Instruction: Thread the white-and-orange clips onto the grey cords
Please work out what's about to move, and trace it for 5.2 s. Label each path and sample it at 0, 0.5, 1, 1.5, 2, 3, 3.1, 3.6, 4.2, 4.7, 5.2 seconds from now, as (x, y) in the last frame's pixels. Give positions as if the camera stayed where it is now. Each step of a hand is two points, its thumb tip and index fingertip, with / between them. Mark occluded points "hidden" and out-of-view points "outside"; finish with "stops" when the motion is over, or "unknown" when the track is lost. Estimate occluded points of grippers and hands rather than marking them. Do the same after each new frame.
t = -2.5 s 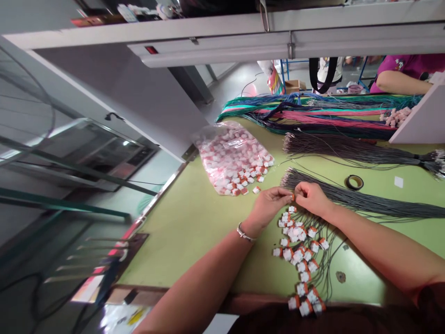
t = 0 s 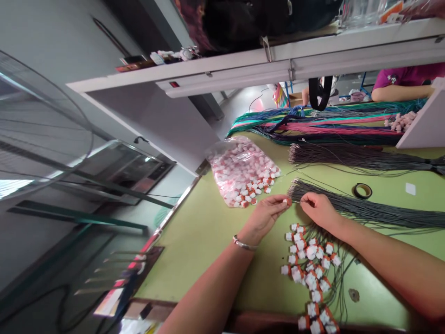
white-and-orange clip: (286, 201) (292, 205) (296, 205) (295, 204) (296, 202) (296, 202) (296, 200) (300, 203) (295, 199) stops
left hand: (288, 205)/(288, 198) (291, 207)/(292, 201) (297, 210)/(299, 208) (296, 208)/(295, 202) (298, 207)/(299, 206) (297, 205)/(295, 207) (297, 206)/(296, 210) (295, 209)/(300, 214) (295, 205)/(296, 210) (295, 205)/(296, 209) (290, 207)/(297, 212)

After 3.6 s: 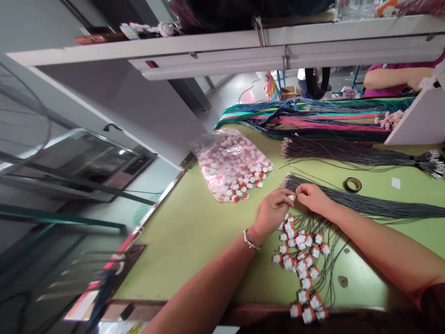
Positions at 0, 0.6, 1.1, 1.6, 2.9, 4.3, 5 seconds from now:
white-and-orange clip: (292, 198) (288, 194) (288, 196) (288, 196) (289, 196) (283, 198) (283, 210)
left hand: (288, 204)/(292, 209) (287, 200)/(288, 205) (288, 200)/(288, 204) (282, 202)/(289, 207) (290, 200)/(288, 196) (281, 198)/(279, 202) (263, 187)/(265, 183)
right hand: (297, 197)/(297, 199) (298, 195)/(298, 198) (299, 196)/(299, 197) (297, 196)/(298, 197) (297, 198)/(298, 200) (287, 204)/(289, 203) (291, 190)/(293, 192)

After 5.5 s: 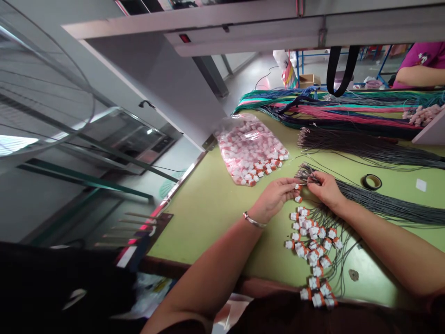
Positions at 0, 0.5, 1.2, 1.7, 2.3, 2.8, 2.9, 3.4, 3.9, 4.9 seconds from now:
white-and-orange clip: (298, 186) (296, 185) (300, 187) (303, 188) (316, 216) (300, 201) stops
white-and-orange clip: hidden hidden hidden hidden (273, 187) (280, 183) (287, 185) (295, 184) (297, 184) (300, 183)
left hand: (299, 187)/(300, 183) (295, 184)/(298, 180) (300, 187)/(300, 184) (304, 188)/(301, 186) (314, 211)/(319, 211) (285, 186)/(289, 183) (292, 186)/(293, 186) (296, 184)/(297, 180) (298, 187)/(299, 180) (301, 185)/(300, 180)
right hand: (309, 185)/(310, 186) (309, 185)/(311, 187) (308, 190)/(309, 190) (306, 189)/(309, 190) (307, 180)/(308, 178) (309, 185)/(312, 186) (308, 186)/(312, 187) (306, 185)/(310, 189) (307, 188)/(310, 191) (308, 186)/(309, 186)

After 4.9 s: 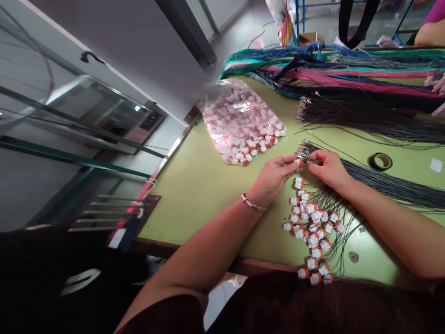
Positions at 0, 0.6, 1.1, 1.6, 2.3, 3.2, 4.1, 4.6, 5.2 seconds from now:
white-and-orange clip: (300, 163) (301, 166) (300, 164) (298, 164) (301, 164) (300, 165) (298, 191) (297, 183) (297, 183)
white-and-orange clip: hidden hidden hidden hidden hidden hidden hidden (266, 150) (297, 163)
left hand: (301, 165)/(299, 160) (305, 167)/(301, 163) (303, 166)/(300, 162) (303, 166)/(300, 160) (302, 165)/(299, 161) (300, 164)/(297, 163) (294, 181)/(297, 181) (264, 152)/(270, 146) (295, 160)/(297, 160)

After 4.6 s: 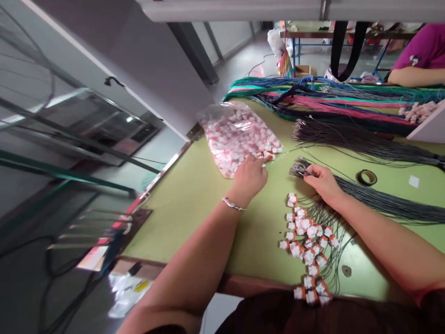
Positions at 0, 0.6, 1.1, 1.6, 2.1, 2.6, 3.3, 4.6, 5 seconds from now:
white-and-orange clip: (264, 165) (293, 178) (294, 180) (298, 181) (297, 180) (300, 179) (298, 182) (298, 199) (298, 199)
white-and-orange clip: hidden (280, 167) (280, 167) (280, 167) (280, 167) (280, 167) (280, 167) (279, 171) (291, 180)
left hand: (263, 167)/(268, 162) (291, 175)/(293, 175) (295, 180)/(295, 176) (300, 183)/(297, 178) (300, 183)/(296, 179) (298, 183)/(300, 183) (300, 185)/(298, 182) (284, 173)/(289, 168) (299, 180)/(295, 182)

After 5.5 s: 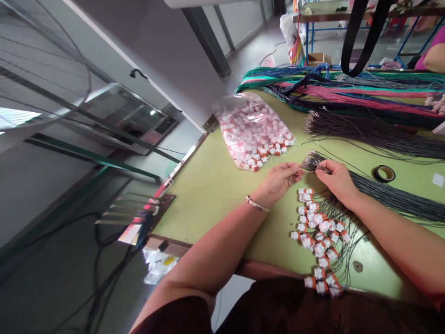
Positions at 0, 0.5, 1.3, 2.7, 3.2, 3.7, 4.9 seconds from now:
white-and-orange clip: (299, 173) (304, 173) (307, 172) (310, 173) (301, 180) (299, 186) (299, 186)
white-and-orange clip: hidden hidden hidden hidden hidden (285, 145) (307, 170)
left hand: (301, 167)/(300, 169) (303, 169)/(304, 170) (308, 176)/(305, 173) (313, 176)/(309, 174) (305, 183)/(305, 182) (288, 150)/(289, 150) (306, 174)/(306, 168)

